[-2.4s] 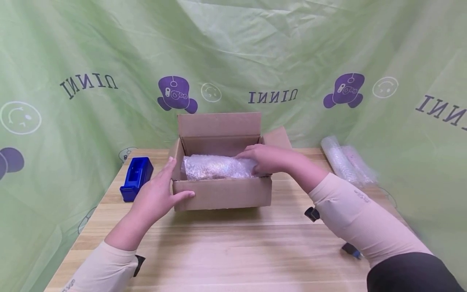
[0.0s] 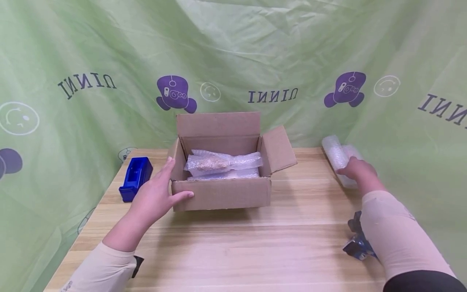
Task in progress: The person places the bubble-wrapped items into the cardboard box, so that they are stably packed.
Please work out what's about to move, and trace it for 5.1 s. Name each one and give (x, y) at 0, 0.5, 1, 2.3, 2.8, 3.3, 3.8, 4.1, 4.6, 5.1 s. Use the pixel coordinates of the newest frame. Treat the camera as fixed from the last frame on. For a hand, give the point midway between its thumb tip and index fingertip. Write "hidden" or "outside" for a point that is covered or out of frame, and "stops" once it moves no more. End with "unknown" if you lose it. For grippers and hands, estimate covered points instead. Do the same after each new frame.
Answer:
thick white bubble-wrapped bundle: (339, 161) (339, 162) (340, 163) (310, 118) (253, 133) (223, 166) stops

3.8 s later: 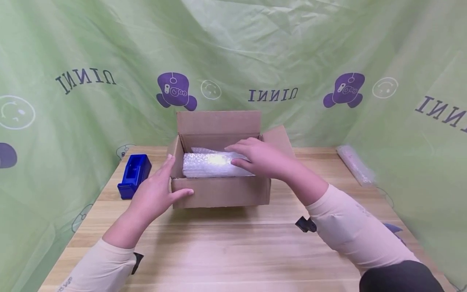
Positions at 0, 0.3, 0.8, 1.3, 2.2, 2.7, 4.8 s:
slim pink bubble-wrapped item: (356, 164) (356, 164) (356, 164) (356, 164) (356, 164) (356, 164) (347, 152)
right hand: (229, 158) (222, 164) (223, 171) (231, 157) (339, 107) (361, 136) (358, 161)

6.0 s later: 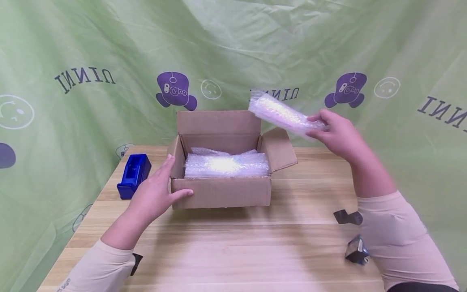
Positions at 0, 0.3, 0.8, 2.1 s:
slim pink bubble-wrapped item: (287, 116) (255, 127) (232, 145) hidden
right hand: (309, 127) (281, 132) (252, 146) unknown

